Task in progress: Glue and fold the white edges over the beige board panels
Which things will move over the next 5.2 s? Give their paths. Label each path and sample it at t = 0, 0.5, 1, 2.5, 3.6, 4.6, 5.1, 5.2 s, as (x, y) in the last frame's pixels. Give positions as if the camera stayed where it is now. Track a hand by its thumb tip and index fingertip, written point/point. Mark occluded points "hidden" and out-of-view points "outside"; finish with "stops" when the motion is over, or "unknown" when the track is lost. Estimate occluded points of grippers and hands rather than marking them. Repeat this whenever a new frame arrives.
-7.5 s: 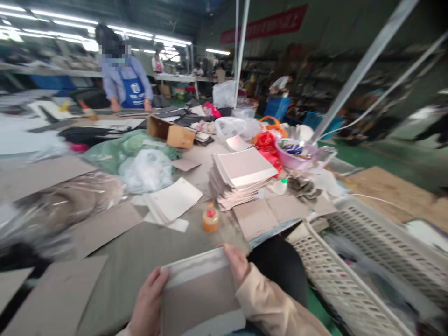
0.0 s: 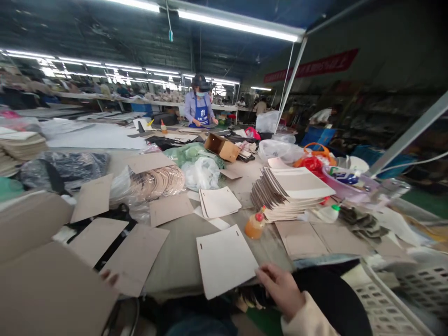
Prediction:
white sheet with two slots: (225, 259) (224, 274) stops
plain beige board: hidden (230, 280) (240, 283) (226, 262) (225, 261) stops
right hand: (255, 273)/(257, 283) (249, 298)/(238, 300) (278, 284)/(272, 288) (248, 257)/(247, 260) (247, 257)/(249, 260) (223, 256)/(221, 238) (232, 267)/(239, 244) (234, 266)/(242, 244)

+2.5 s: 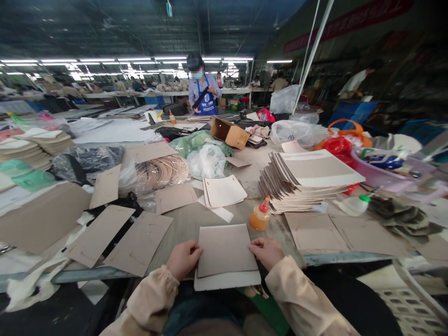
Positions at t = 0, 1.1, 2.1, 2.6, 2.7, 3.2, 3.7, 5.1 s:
white sheet with two slots: (227, 261) (227, 261) (227, 261) (227, 261) (227, 261) (221, 274) (228, 330) outside
plain beige board: (225, 249) (225, 248) (221, 248) (221, 248) (221, 248) (221, 263) (228, 314) (218, 328)
left hand: (201, 248)/(198, 257) (200, 246)/(198, 254) (199, 253)/(212, 239) (197, 253)/(211, 240) (197, 251)/(210, 239) (206, 258)/(204, 244) (204, 290)/(208, 277) (197, 279)/(197, 270)
right hand: (250, 246)/(250, 248) (250, 245)/(252, 249) (221, 244)/(221, 226) (234, 255)/(242, 232) (236, 254)/(245, 233) (251, 253)/(259, 234) (252, 265)/(248, 264) (246, 278)/(242, 281)

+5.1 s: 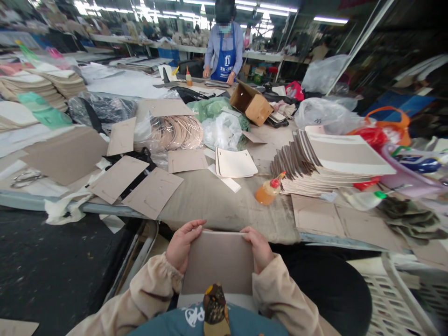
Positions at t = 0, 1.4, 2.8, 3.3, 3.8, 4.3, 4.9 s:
white sheet with two slots: (218, 273) (216, 228) (219, 225) stops
plain beige board: (218, 264) (216, 221) stops
amber glue bottle with red nozzle: (267, 191) (267, 191) (217, 208) (223, 207) (261, 211) (262, 212) (223, 207)
left hand: (204, 228)/(203, 222) (203, 196)/(202, 186) (210, 253)/(220, 231) (209, 255)/(220, 231) (208, 254)/(220, 231) (204, 256)/(220, 231) (204, 256)/(220, 231)
right hand: (246, 237)/(242, 238) (268, 205)/(288, 198) (230, 210)/(218, 199) (234, 209)/(223, 204) (273, 217)/(261, 207) (273, 217)/(264, 208) (235, 211)/(228, 199)

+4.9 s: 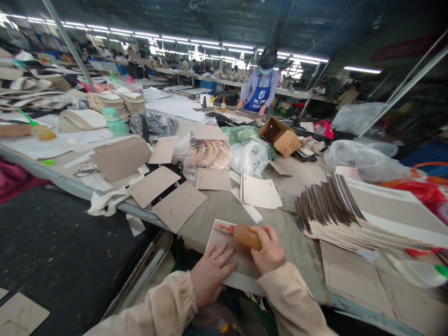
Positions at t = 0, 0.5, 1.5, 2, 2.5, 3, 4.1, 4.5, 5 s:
amber glue bottle with red nozzle: (246, 237) (295, 234) (292, 236) (293, 236) (293, 237) (295, 239) (296, 238) stops
left hand: (218, 288)/(239, 263) (218, 288)/(239, 264) (221, 284)/(241, 261) (224, 283)/(239, 262) (225, 282)/(240, 260) (222, 281)/(240, 260) (226, 277)/(242, 257) (229, 235)/(233, 230) (221, 217)/(223, 219)
right hand: (259, 245)/(252, 229) (289, 237)/(301, 238) (283, 236)/(295, 236) (282, 237)/(297, 237) (282, 239)/(298, 238) (282, 240)/(299, 241) (284, 239)/(302, 238) (289, 252)/(306, 248) (259, 221)/(259, 218)

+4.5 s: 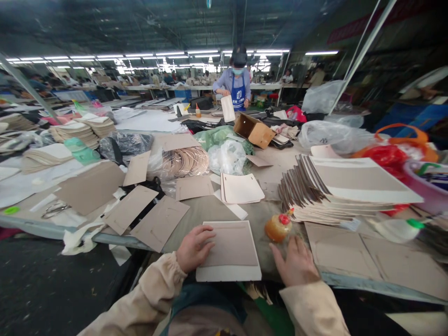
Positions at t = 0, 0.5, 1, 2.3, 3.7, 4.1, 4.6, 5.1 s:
white sheet with two slots: (228, 251) (227, 252) (227, 253) (198, 257) stops
plain beige board: (228, 245) (227, 245) (227, 245) (198, 250) stops
thin white strip: hidden hidden hidden (212, 237) (212, 237) (214, 238) (209, 234) (203, 226)
thin white strip: hidden hidden hidden (231, 274) (261, 205) stops
left hand: (212, 241)/(216, 235) (203, 225)/(206, 226) (202, 224)/(206, 226) (210, 288)/(223, 265) (204, 253)/(208, 250) (218, 267)/(212, 257) (208, 252)/(212, 253) (203, 231)/(206, 235)
right hand: (274, 243)/(291, 234) (241, 219)/(242, 216) (241, 215)/(242, 218) (244, 266)/(242, 279) (243, 219)/(242, 205) (236, 232)/(232, 224) (227, 245)/(223, 224) (221, 248)/(223, 232)

